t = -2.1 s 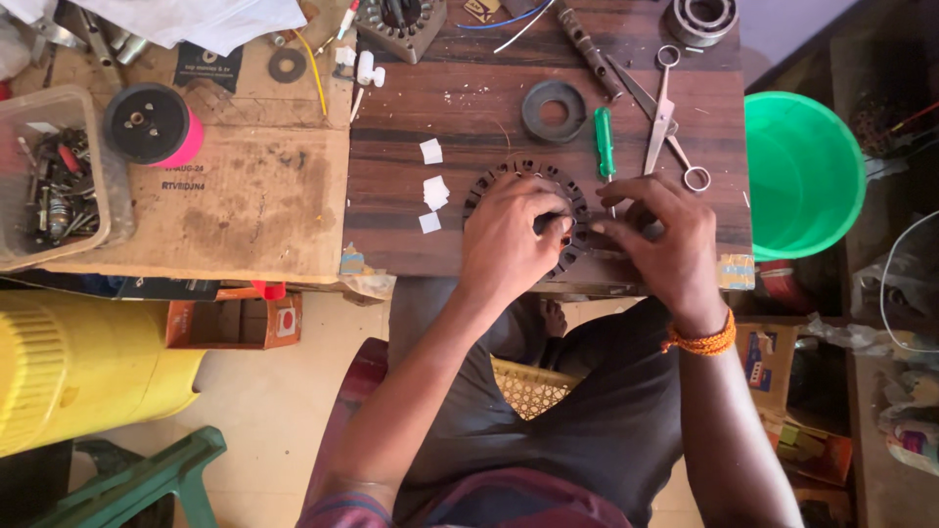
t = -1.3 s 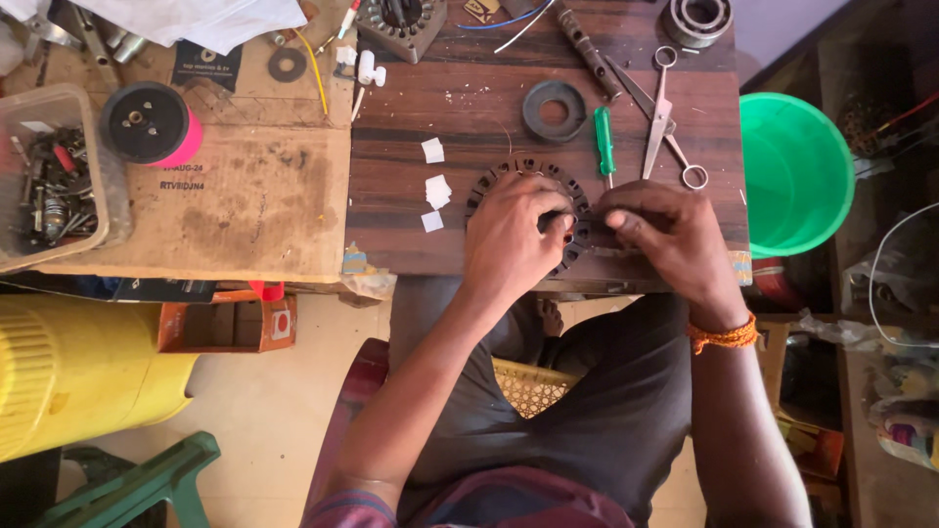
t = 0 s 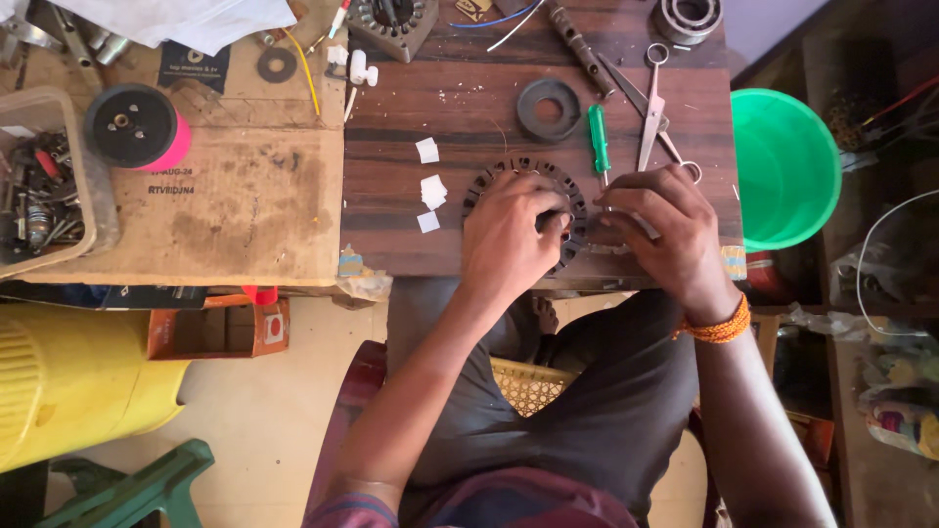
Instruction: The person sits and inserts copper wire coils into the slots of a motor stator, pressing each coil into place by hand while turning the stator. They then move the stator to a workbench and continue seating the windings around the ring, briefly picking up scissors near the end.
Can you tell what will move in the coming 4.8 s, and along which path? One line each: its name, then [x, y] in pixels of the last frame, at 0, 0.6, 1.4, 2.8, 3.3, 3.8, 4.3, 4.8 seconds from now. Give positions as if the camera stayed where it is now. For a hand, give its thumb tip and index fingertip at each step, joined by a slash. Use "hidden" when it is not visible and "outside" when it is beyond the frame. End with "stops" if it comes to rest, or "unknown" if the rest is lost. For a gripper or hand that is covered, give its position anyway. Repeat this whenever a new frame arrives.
right hand: [604, 218]/[608, 197] [602, 236]/[586, 203] [596, 227]/[584, 205] [591, 229]/[577, 208] [626, 217]/[589, 187] [603, 225]/[575, 205] [601, 184]/[598, 181] [602, 237]/[571, 197]

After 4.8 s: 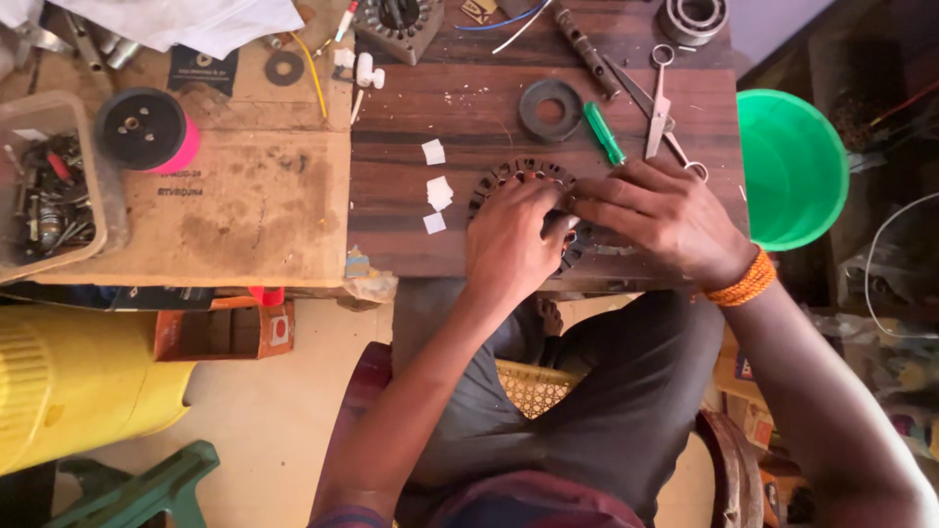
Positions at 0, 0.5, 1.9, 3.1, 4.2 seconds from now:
right hand: [609, 237]/[578, 198] [594, 211]/[594, 229] [602, 202]/[593, 199] [588, 214]/[586, 223] [587, 221]/[588, 219]

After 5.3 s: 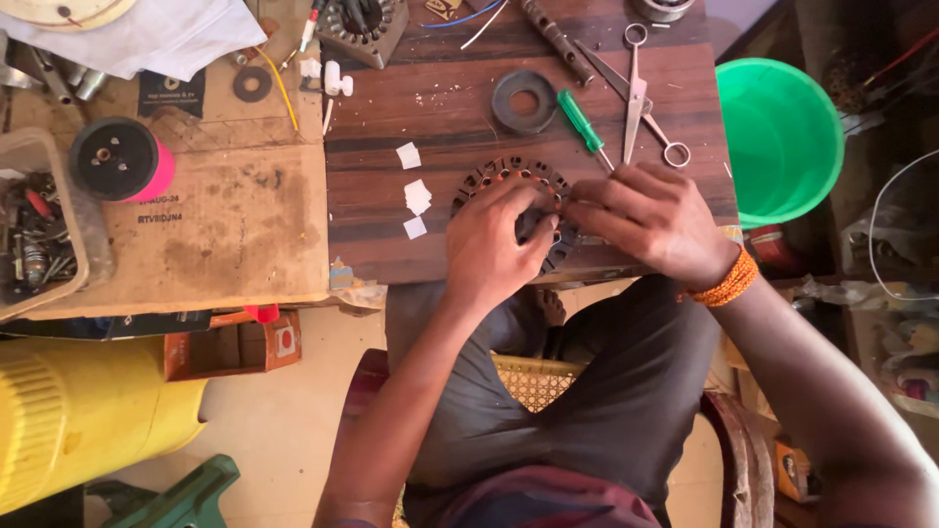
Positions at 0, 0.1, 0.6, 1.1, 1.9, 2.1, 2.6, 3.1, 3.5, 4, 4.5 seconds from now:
left hand: [554, 215]/[548, 206] [554, 216]/[547, 209] [554, 218]/[548, 203] [553, 219]/[547, 211] [557, 219]/[548, 206] [556, 216]/[549, 202] [555, 217]/[550, 201] [561, 215]/[552, 203] [576, 208]/[567, 198] [571, 211]/[562, 197] [572, 215]/[564, 204]
right hand: [593, 230]/[568, 204] [578, 227]/[566, 206] [599, 232]/[563, 211] [608, 198]/[584, 175] [604, 223]/[571, 195] [591, 231]/[569, 211] [593, 224]/[571, 189] [579, 205]/[581, 196] [592, 194]/[586, 219] [616, 226]/[596, 198] [612, 188]/[613, 170]

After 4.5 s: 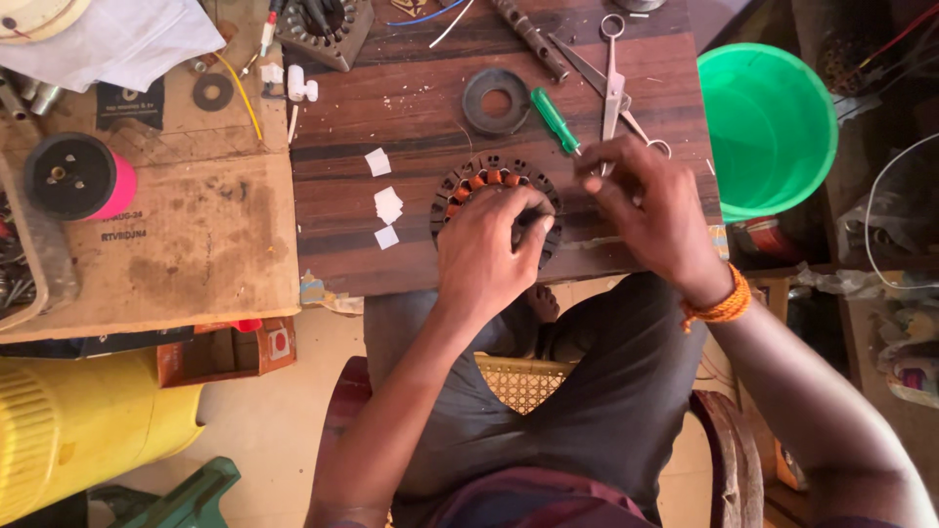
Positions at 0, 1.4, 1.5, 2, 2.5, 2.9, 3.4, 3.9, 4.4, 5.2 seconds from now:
right hand: [587, 190]/[587, 171] [587, 187]/[574, 201] [590, 195]/[583, 174] [580, 193]/[570, 212] [575, 220]/[567, 198] [598, 213]/[572, 177] [589, 190]/[574, 217] [596, 226]/[576, 201] [606, 190]/[619, 112] [591, 231]/[565, 199]

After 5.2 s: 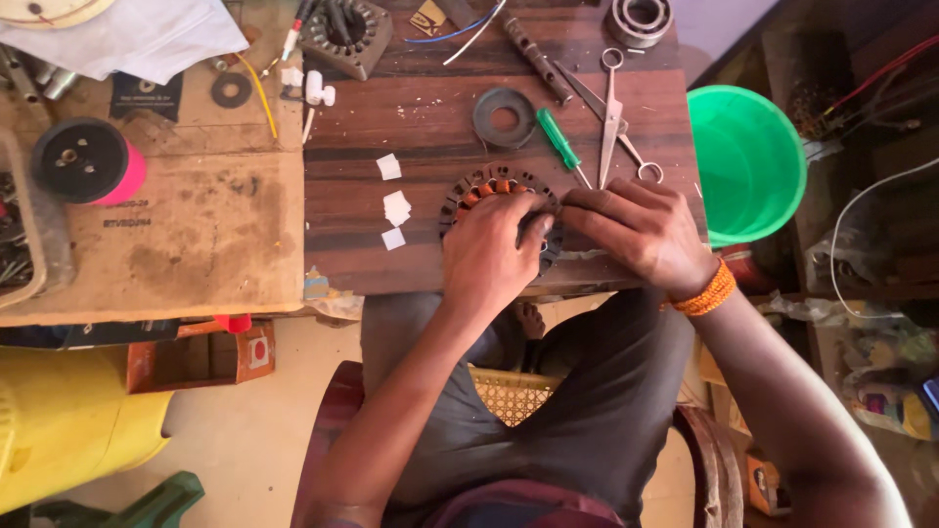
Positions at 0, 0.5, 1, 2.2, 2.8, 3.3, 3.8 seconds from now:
right hand: [587, 243]/[565, 211] [591, 197]/[584, 183] [569, 209]/[568, 223] [572, 217]/[569, 203] [578, 219]/[573, 205] [578, 239]/[564, 216] [591, 219]/[579, 198]

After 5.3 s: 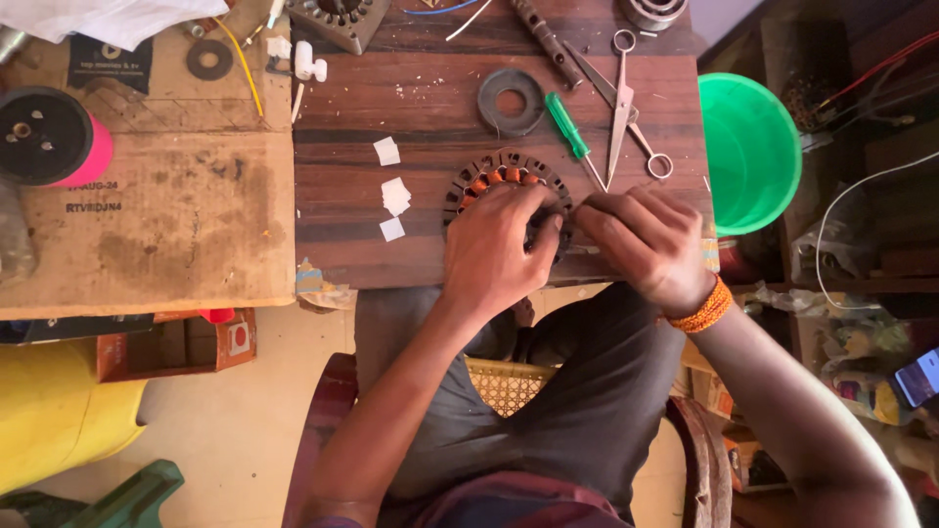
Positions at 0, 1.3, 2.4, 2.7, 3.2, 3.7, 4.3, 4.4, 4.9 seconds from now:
right hand: [590, 238]/[583, 212] [590, 249]/[572, 211] [582, 211]/[576, 222] [595, 202]/[593, 183] [585, 211]/[583, 219] [579, 244]/[578, 213] [595, 240]/[575, 208] [588, 241]/[570, 214] [585, 224]/[577, 193]

